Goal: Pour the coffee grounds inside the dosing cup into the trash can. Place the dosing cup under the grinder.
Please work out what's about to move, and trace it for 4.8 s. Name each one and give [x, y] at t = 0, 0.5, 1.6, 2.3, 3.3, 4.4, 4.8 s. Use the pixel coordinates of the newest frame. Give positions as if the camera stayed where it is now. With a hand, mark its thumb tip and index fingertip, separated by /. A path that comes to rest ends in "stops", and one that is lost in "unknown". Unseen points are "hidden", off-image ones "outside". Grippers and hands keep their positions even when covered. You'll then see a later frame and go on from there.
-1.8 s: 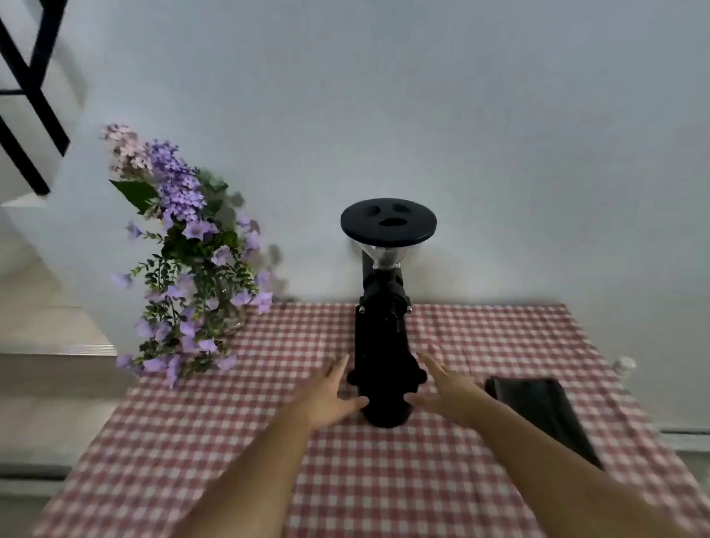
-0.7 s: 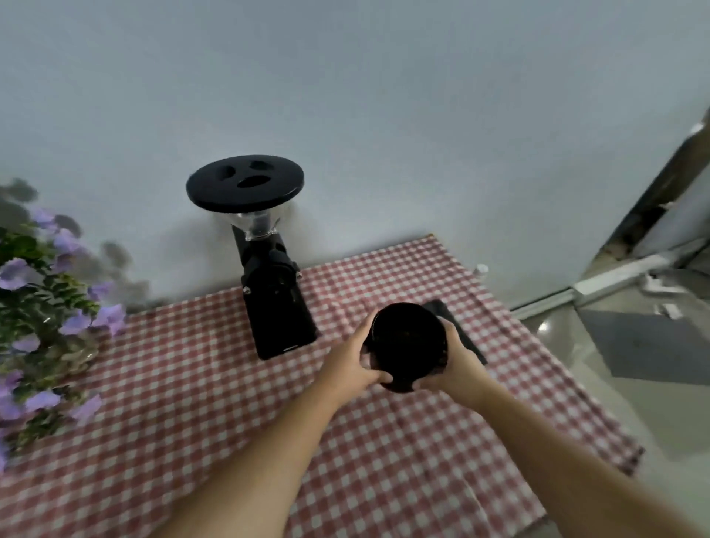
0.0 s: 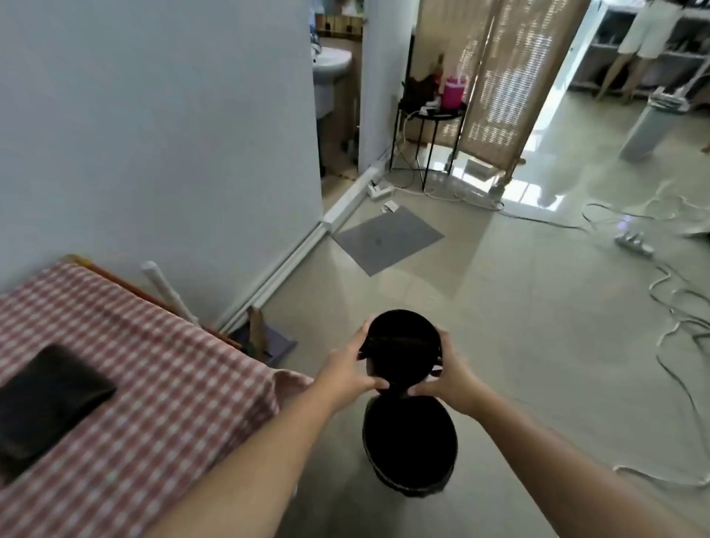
black dosing cup: [402, 348] [426, 423] [423, 426] [423, 425] [416, 349] outside outside
left hand: [389, 390]/[375, 317] [412, 441]/[413, 387] [416, 386]/[402, 406] [411, 389]/[407, 393] [404, 350]/[393, 316] outside outside
right hand: [408, 395]/[425, 330] [427, 453]/[448, 413] [441, 398]/[436, 415] [440, 396]/[434, 403] [425, 357]/[434, 321] outside outside

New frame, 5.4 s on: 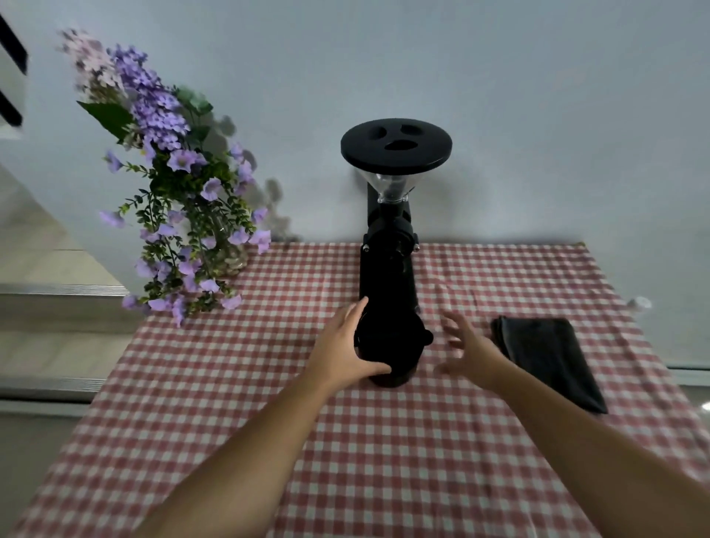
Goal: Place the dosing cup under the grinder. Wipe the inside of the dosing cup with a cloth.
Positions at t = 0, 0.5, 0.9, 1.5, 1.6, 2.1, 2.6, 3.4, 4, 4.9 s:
black dosing cup: [392, 345] [378, 343] [378, 343] [378, 343] [378, 343] [384, 346] [403, 371] stops
dark gray cloth: [549, 358] [539, 360] [531, 364] [511, 312] [483, 305] [417, 320] [398, 340] [411, 348] [416, 347] [435, 361]
left hand: [395, 365]/[365, 295] [530, 377]/[513, 334] [524, 362]/[516, 331] [507, 321]/[519, 285] [472, 319]/[502, 282] [367, 324]/[367, 301] [403, 378]/[380, 331] [418, 396]/[393, 324] [418, 397]/[404, 318] [419, 394]/[410, 318]
right hand: [434, 371]/[444, 313] [571, 377]/[579, 347] [573, 365]/[558, 343] [531, 319]/[534, 283] [490, 324]/[496, 282] [422, 328]/[414, 295] [411, 354]/[390, 328] [419, 347]/[394, 338] [409, 365]/[402, 338] [421, 337]/[404, 334]

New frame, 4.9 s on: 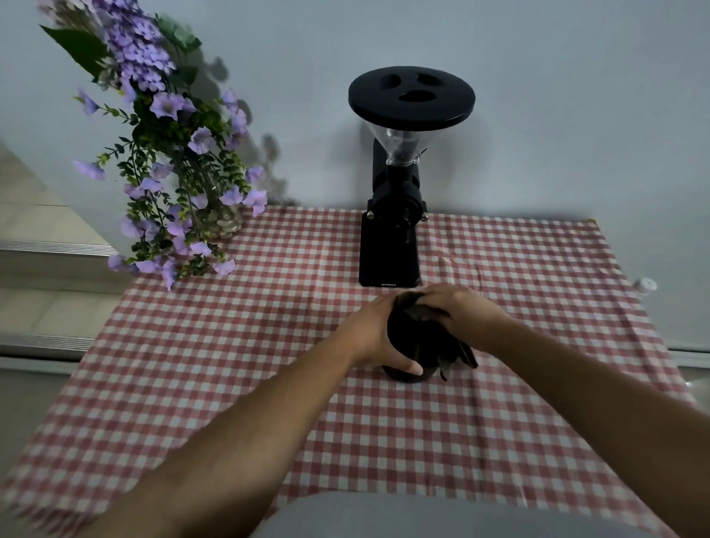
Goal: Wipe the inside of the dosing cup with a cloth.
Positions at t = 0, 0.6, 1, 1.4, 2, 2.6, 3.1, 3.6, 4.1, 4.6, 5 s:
black dosing cup: [408, 342] [410, 343] [410, 344] [407, 346] [405, 343] [411, 339] [419, 338] stops
dark gray cloth: [437, 336] [429, 329] [428, 329] [427, 336] [432, 346] [477, 387] [466, 375] [455, 350] [444, 340] [439, 334] [446, 331]
right hand: [427, 312]/[408, 307] [435, 329]/[412, 310] [421, 339]/[411, 316] [413, 319]/[399, 302] [424, 352]/[407, 332] [457, 357]/[434, 347] [452, 361]/[429, 353] [450, 333]/[428, 320] [440, 317]/[427, 308] [445, 324]/[421, 313] [450, 313]/[429, 302]

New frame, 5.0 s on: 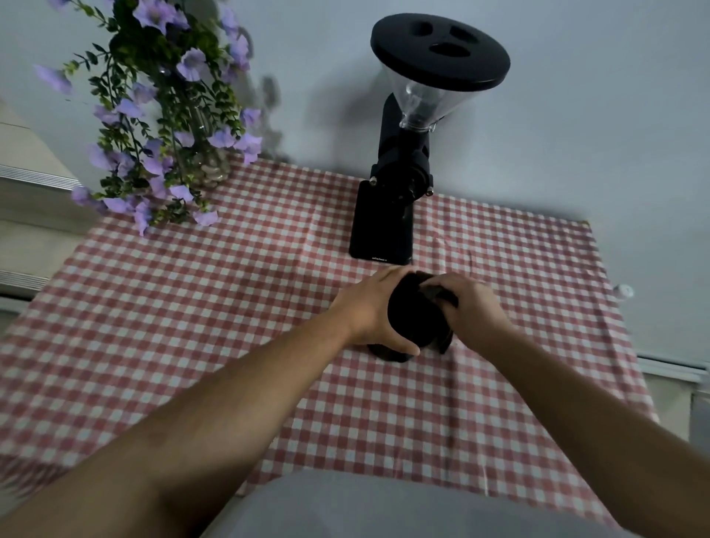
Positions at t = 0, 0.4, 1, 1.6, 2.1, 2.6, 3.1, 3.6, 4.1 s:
dark gray cloth: [435, 312] [451, 360] [465, 323] [437, 353] [449, 324] [426, 361] [443, 344] stops
left hand: [418, 351]/[412, 263] [417, 353]/[411, 265] [409, 354]/[418, 266] [391, 353]/[418, 264] [389, 347]/[413, 261] [377, 340]/[422, 268] [392, 363]/[429, 273] [402, 356]/[413, 266] [388, 347]/[424, 274]
right hand: [441, 294]/[422, 280] [437, 328]/[421, 327] [475, 299]/[466, 291] [448, 327]/[437, 320] [458, 306]/[449, 296] [442, 346]/[426, 340] [459, 324]/[444, 317] [465, 344]/[455, 323] [458, 337]/[449, 319]

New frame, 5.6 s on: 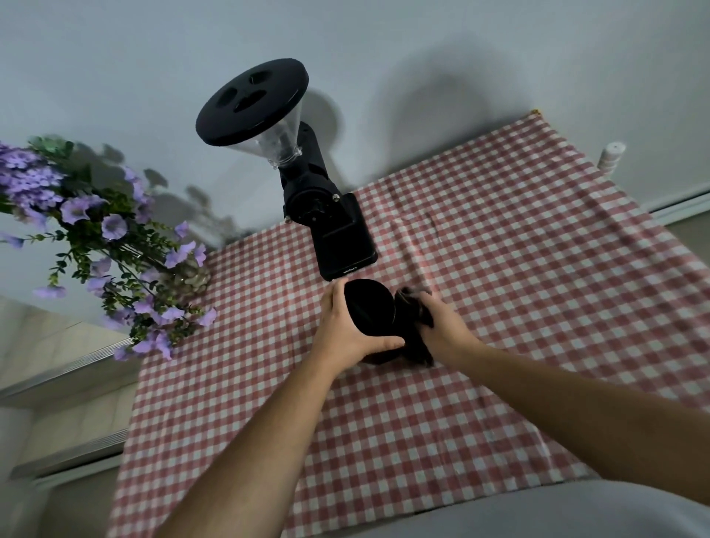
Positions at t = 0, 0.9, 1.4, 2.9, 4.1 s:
black dosing cup: [374, 316] [366, 316] [368, 315] [361, 324] [365, 322]
dark gray cloth: [413, 325] [408, 316] [397, 303] [407, 329] [381, 312]
left hand: [401, 338]/[348, 275] [389, 352]/[353, 276] [378, 358]/[360, 266] [383, 354]/[355, 284] [388, 352]/[352, 282]
right hand: [416, 318]/[398, 296] [407, 296]/[390, 298] [393, 285]/[373, 277] [377, 328]/[362, 306] [373, 317]/[355, 300]

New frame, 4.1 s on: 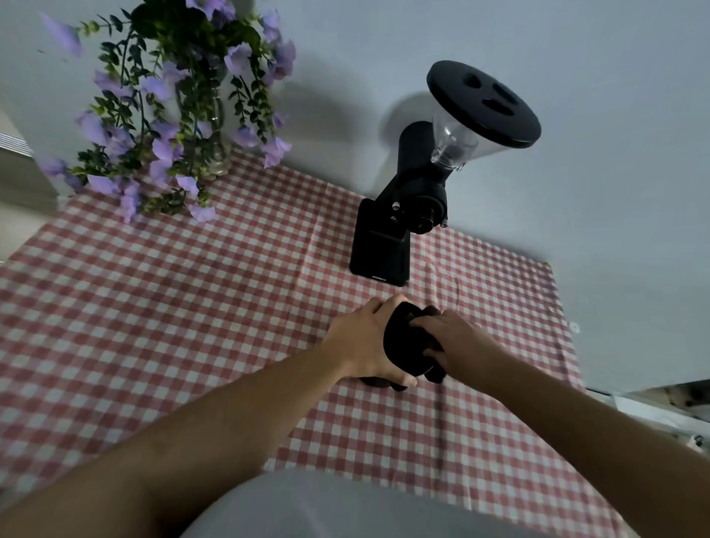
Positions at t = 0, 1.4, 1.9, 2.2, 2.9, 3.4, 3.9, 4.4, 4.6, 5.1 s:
dark gray cloth: [428, 346] [427, 328] [450, 308] [436, 385] [445, 384] [457, 366] [436, 358] [418, 384] [424, 386] [423, 399]
left hand: [416, 385]/[407, 300] [415, 384]/[404, 295] [416, 384]/[406, 300] [422, 385]/[406, 303] [411, 383]/[417, 303] [407, 387]/[411, 290] [425, 377]/[416, 293] [408, 380]/[414, 304] [406, 380]/[418, 308] [417, 369]/[379, 295]
right hand: [421, 346]/[405, 318] [417, 311]/[402, 302] [430, 335]/[408, 326] [434, 368]/[413, 350] [458, 360]/[450, 340] [463, 354]/[474, 331] [442, 338]/[436, 316] [426, 370]/[415, 357] [435, 360]/[424, 357] [429, 377]/[415, 374]

